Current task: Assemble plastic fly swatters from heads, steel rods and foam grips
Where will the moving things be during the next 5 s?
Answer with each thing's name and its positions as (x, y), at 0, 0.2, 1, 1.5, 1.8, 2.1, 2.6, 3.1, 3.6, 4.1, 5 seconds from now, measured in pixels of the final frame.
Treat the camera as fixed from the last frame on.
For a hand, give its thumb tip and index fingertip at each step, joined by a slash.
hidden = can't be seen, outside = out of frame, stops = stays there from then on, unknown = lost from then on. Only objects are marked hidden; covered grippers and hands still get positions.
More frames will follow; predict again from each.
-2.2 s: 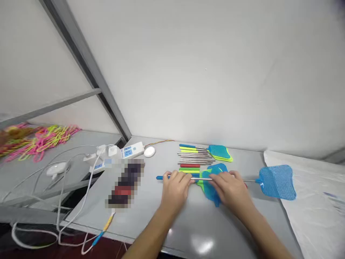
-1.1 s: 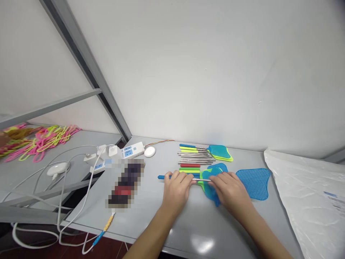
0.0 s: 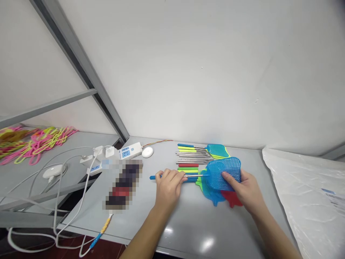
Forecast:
blue telescopic fly swatter: (207, 176) (202, 178) (202, 175) (205, 168) (205, 167) (210, 162) (208, 146) stops
red swatter head: (232, 199) (232, 199) (232, 199) (232, 199) (232, 199) (232, 199) (232, 199) (232, 199) (227, 185) (238, 193) (236, 190)
blue foam grip: hidden hidden (187, 180) (187, 180) (187, 180) (187, 180) (187, 180) (187, 180) (187, 180) (187, 180) (181, 191)
left hand: (184, 177)/(186, 177) (187, 178)/(189, 179) (185, 176)/(183, 175) (174, 171)/(178, 167) (176, 166)/(180, 164) (185, 157)/(185, 160) (191, 141)/(192, 142) (192, 143)/(192, 143) (191, 162)/(193, 159) (184, 180)/(185, 176) (176, 194)/(178, 193)
right hand: (223, 173)/(221, 174) (216, 175)/(215, 178) (220, 173)/(216, 171) (229, 168)/(230, 154) (217, 180)/(220, 160) (233, 170)/(230, 165) (220, 152)/(220, 145) (218, 155)/(221, 145) (222, 188)/(220, 171) (230, 203)/(233, 187) (229, 198)/(235, 183)

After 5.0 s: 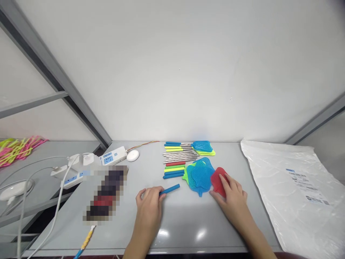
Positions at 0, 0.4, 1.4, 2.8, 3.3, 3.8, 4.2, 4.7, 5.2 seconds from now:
red swatter head: (220, 181) (219, 181) (226, 176) (223, 173) (196, 176) (211, 171) (221, 173) (212, 178) (212, 178)
blue foam grip: (168, 190) hidden hidden (183, 163) (156, 184) (168, 186) (180, 188) (182, 192) (172, 186)
blue swatter head: (199, 177) (201, 174) (203, 174) (198, 177) (174, 193) (182, 198) (191, 194) (190, 198) (190, 198)
pile of blue and green swatter heads: (197, 168) (197, 168) (197, 168) (197, 168) (199, 170) (206, 166) (205, 164) (204, 173) (204, 173)
left hand: (163, 193)/(165, 192) (207, 187)/(201, 177) (210, 189)/(206, 184) (194, 168)/(194, 169) (167, 188)/(165, 193) (176, 196)/(170, 199) (182, 192)/(176, 195) (180, 195)/(179, 190) (176, 186)/(175, 190)
right hand: (214, 189)/(219, 175) (213, 189)/(219, 175) (227, 184)/(225, 173) (232, 185)/(226, 174) (191, 195)/(191, 178) (203, 184)/(198, 175) (200, 172)/(196, 167) (193, 158)/(194, 160) (196, 155)/(193, 158)

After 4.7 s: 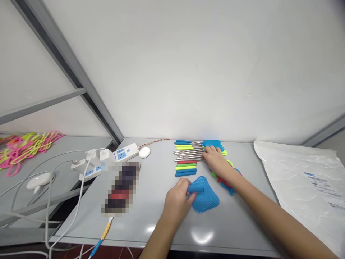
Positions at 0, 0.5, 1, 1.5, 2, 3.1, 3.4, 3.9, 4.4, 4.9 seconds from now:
blue foam grip: (195, 190) (186, 184) (180, 183) (187, 186) (187, 186) (184, 189) (185, 190) (178, 191) (178, 186) (177, 187)
steel rod: (189, 160) (191, 159) (214, 160) (214, 173) (213, 173) (204, 180) (204, 182) (198, 189) stops
left hand: (194, 193)/(192, 188) (190, 184)/(189, 188) (183, 185)/(185, 188) (186, 188)/(190, 183) (189, 189)/(192, 185) (189, 192)/(190, 191) (189, 193)/(190, 195) (164, 178)/(172, 177) (162, 158)/(176, 162) (165, 157)/(180, 163)
right hand: (205, 156)/(205, 159) (209, 154)/(205, 157) (234, 154)/(230, 153) (235, 161)/(230, 160) (234, 162)/(227, 161) (214, 174)/(213, 177) (213, 175)/(212, 178) (206, 188)/(204, 188) (206, 187)/(204, 191) (207, 187)/(205, 192)

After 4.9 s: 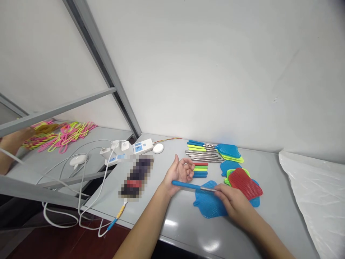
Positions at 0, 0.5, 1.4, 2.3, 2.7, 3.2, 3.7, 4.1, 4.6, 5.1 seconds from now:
blue foam grip: (186, 185) (191, 176) (199, 178) (201, 179) (201, 178) stops
steel rod: (208, 189) (212, 184) (221, 184) (223, 184) (223, 183) (224, 183) stops
left hand: (177, 154)/(191, 163) (178, 162)/(181, 171) (183, 173)/(189, 173) (185, 174)/(191, 175) (185, 174)/(191, 174) (186, 174)/(192, 174) (186, 173)/(193, 174) (187, 174)/(193, 174) (187, 173)/(192, 174) (186, 171)/(193, 174)
right hand: (217, 191)/(214, 196) (220, 189)/(217, 193) (229, 186)/(226, 191) (232, 186)/(226, 188) (232, 186)/(226, 188) (233, 185)/(229, 189) stops

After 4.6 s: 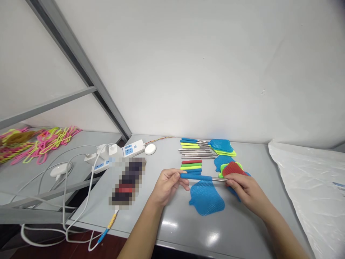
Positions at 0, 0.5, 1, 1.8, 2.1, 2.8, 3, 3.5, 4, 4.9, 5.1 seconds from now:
blue foam grip: (196, 177) (196, 176) (192, 180) (183, 186) (184, 186) (188, 186) (188, 185) (189, 186) (194, 181) (190, 187) (191, 188)
steel rod: (218, 180) (219, 179) (214, 182) (204, 187) (203, 187) (206, 186) (206, 186) (207, 188) (212, 184) (209, 188) (209, 189)
left hand: (179, 174)/(185, 175) (178, 172)/(186, 174) (178, 165)/(181, 177) (172, 154)/(179, 171) (171, 154)/(177, 172) (174, 154)/(180, 172) (175, 155)/(181, 172) (174, 154)/(181, 170) (179, 178)/(179, 189) (175, 181)/(175, 195) (177, 183)/(173, 197)
right hand: (228, 181)/(224, 184) (228, 181)/(223, 183) (225, 183)/(219, 184) (213, 188)/(210, 192) (210, 187)/(208, 193) (209, 187)/(209, 193) (209, 187)/(212, 195) (209, 188)/(207, 194) (217, 186)/(212, 187) (213, 190)/(208, 193) (212, 190)/(211, 198)

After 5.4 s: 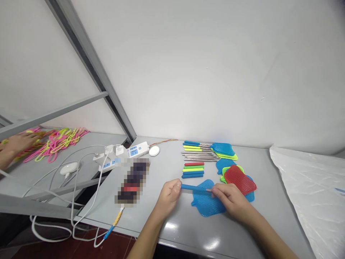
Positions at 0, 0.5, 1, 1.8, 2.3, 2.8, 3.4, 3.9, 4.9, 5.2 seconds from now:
blue foam grip: (193, 188) (192, 186) (184, 190) (169, 188) (168, 191) (167, 191) (166, 189) (168, 192) (170, 181) (173, 162)
blue swatter head: (209, 199) (209, 199) (209, 199) (211, 196) (214, 193) (213, 192) (212, 193) (214, 194) (218, 182) (216, 166)
steel rod: (210, 191) (210, 189) (204, 194) (190, 191) (190, 193) (190, 191) (189, 191) (191, 193) (196, 180) (198, 162)
left hand: (180, 181)/(177, 195) (181, 183)/(182, 192) (199, 196)/(200, 193) (191, 192)/(184, 192) (188, 194)/(184, 194) (186, 192)/(185, 192) (186, 192)/(183, 192) (186, 194)/(185, 193) (192, 181)/(190, 184) (196, 165)/(194, 166)
right hand: (213, 189)/(215, 201) (213, 191)/(209, 193) (206, 197)/(201, 196) (207, 209)/(207, 193) (211, 204)/(207, 187) (208, 201)/(205, 188) (206, 206)/(205, 192) (215, 203)/(205, 192) (215, 186)/(209, 184) (216, 171)/(212, 166)

